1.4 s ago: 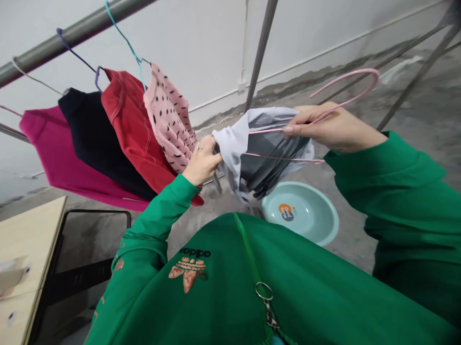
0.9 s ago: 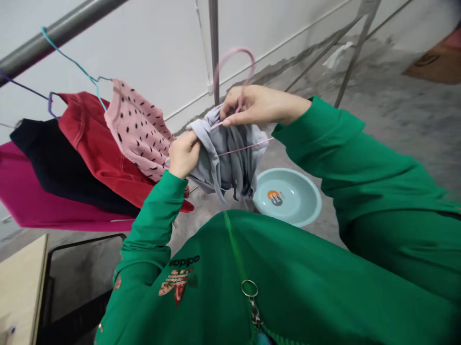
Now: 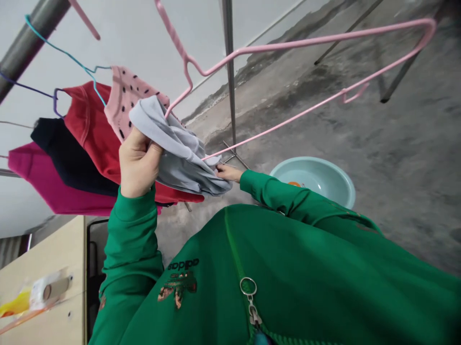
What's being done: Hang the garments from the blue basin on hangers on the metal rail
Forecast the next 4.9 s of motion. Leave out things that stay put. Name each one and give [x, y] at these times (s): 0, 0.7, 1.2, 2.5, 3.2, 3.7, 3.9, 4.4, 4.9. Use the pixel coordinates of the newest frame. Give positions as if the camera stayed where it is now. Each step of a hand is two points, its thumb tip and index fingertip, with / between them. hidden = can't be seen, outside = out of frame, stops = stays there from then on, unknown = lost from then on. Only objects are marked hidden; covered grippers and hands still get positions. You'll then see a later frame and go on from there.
light gray shirt: [180, 153] [208, 165] [201, 154] [204, 161] [200, 165] [210, 156] [203, 164] [209, 175] [204, 178]
light pink hanger: [238, 91] [199, 143] [186, 140] [193, 144] [183, 149] [202, 135] [199, 128] [199, 153] [195, 156]
left hand: [170, 136]/[167, 123] [151, 165]/[155, 155] [144, 162]/[150, 149] [156, 171]/[164, 162] [155, 171]/[160, 157] [157, 185]/[153, 171] [150, 192]/[135, 167] [152, 191]/[163, 182] [160, 196]/[167, 187]

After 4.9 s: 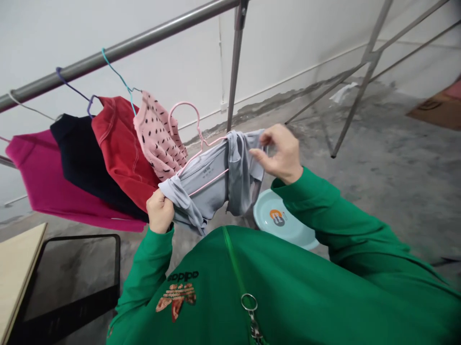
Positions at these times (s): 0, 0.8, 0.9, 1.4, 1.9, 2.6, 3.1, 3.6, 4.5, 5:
light gray shirt: [212, 182] [211, 179] [211, 179] [212, 186] [214, 193] [227, 186] [240, 164] [233, 164] [234, 164] [236, 173]
light pink hanger: [205, 165] [203, 169] [203, 169] [210, 171] [221, 176] [229, 168] [235, 131] [239, 120] [228, 118] [228, 124]
left hand: [168, 195]/[175, 189] [163, 196]/[170, 188] [162, 196]/[170, 189] [166, 198]/[174, 191] [176, 199]/[172, 188] [162, 172]/[163, 175] [234, 182]/[234, 177] [231, 153]/[229, 160] [233, 188]/[240, 185] [199, 185]/[200, 185]

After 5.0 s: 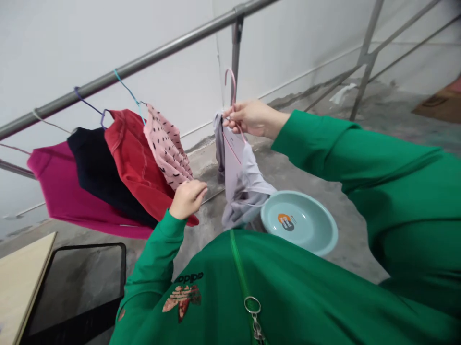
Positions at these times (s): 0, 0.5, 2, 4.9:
light gray shirt: [241, 177] [236, 157] [197, 148] [197, 117]
light pink hanger: [233, 129] [209, 109] [185, 99] [185, 99]
pink top with black spots: [167, 149] [167, 149] [167, 149] [182, 112]
turquoise hanger: [140, 108] [140, 108] [140, 108] [157, 87]
red garment: [140, 165] [140, 165] [140, 165] [192, 133]
purple hanger: [103, 115] [103, 115] [103, 115] [153, 91]
dark navy garment: [101, 172] [101, 172] [101, 172] [186, 139]
white hanger: [66, 131] [66, 131] [66, 131] [149, 90]
magenta garment: [68, 192] [68, 192] [68, 192] [176, 142]
dusty pink hanger: [26, 152] [26, 152] [26, 152] [142, 83]
left hand: [207, 189]/[207, 189] [198, 215]/[201, 219] [202, 228]/[202, 230] [162, 94]/[145, 86]
right hand: [230, 119]/[226, 117] [195, 81]/[192, 81] [208, 210]/[210, 216] [204, 132]/[202, 119]

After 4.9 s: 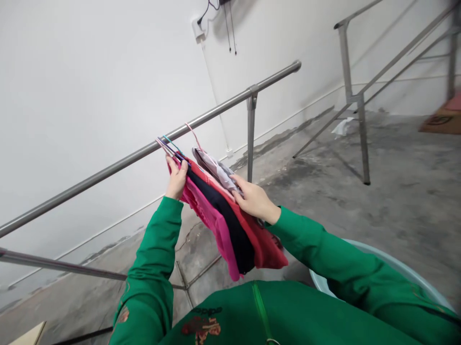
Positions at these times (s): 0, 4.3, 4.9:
light gray shirt: [220, 172] [368, 291] [331, 297]
pink top with black spots: [215, 182] [252, 206] [234, 176]
turquoise hanger: [180, 153] [208, 152] [208, 152]
red garment: [252, 230] [208, 214] [208, 214]
purple hanger: [176, 156] [190, 150] [190, 150]
dark navy garment: [230, 222] [189, 200] [189, 200]
white hanger: [172, 156] [186, 151] [186, 151]
magenta garment: [210, 216] [182, 194] [182, 194]
dusty pink hanger: [169, 155] [181, 153] [181, 153]
left hand: [185, 159]/[167, 151] [280, 269]/[286, 267] [241, 197]/[241, 203]
right hand: [234, 191]/[229, 177] [360, 262]/[356, 262] [244, 195]/[234, 188]

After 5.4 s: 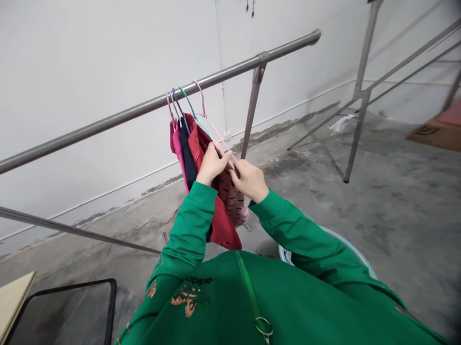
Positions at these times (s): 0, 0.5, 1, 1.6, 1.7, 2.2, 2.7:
light pink hanger: [212, 129] [212, 129] [212, 129] [214, 135] [215, 136] [246, 120] [246, 120]
pink top with black spots: [234, 192] [226, 190] [224, 184] [218, 179] [217, 179] [216, 180] [217, 176]
turquoise hanger: [200, 125] [200, 125] [203, 143] [196, 137] [195, 135] [196, 139] [195, 146]
left hand: [229, 152]/[223, 148] [224, 179]/[222, 181] [221, 188]/[223, 194] [209, 189]/[214, 180] [207, 190]/[212, 184] [209, 194]/[212, 193] [206, 194]/[209, 198]
right hand: [232, 169]/[233, 171] [225, 184]/[226, 186] [222, 190]/[220, 196] [210, 182]/[194, 173] [208, 183]/[196, 178] [205, 179]/[191, 176] [230, 168]/[229, 165]

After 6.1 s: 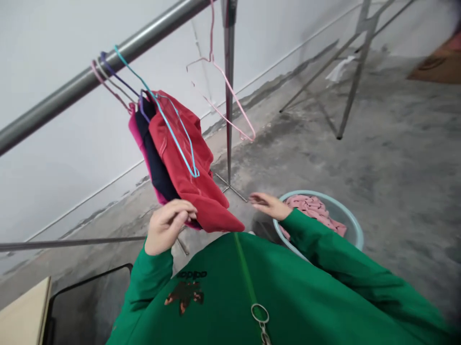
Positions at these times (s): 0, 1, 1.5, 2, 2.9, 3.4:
turquoise hanger: [173, 129] [173, 129] [205, 102] [220, 86] [218, 93] [218, 93]
red garment: [187, 163] [203, 168] [189, 171] [192, 168] [198, 153] [236, 198]
purple hanger: [141, 101] [141, 101] [141, 101] [139, 126] [151, 134] [95, 128]
left hand: [187, 210]/[196, 208] [186, 176]/[175, 162] [159, 189]/[148, 174] [153, 199]/[149, 179] [196, 200]/[197, 177] [206, 208]/[213, 193]
right hand: [249, 201]/[249, 196] [193, 172]/[192, 155] [218, 120]/[212, 117] [246, 112]/[247, 92] [188, 214]/[187, 176] [226, 204]/[223, 197]

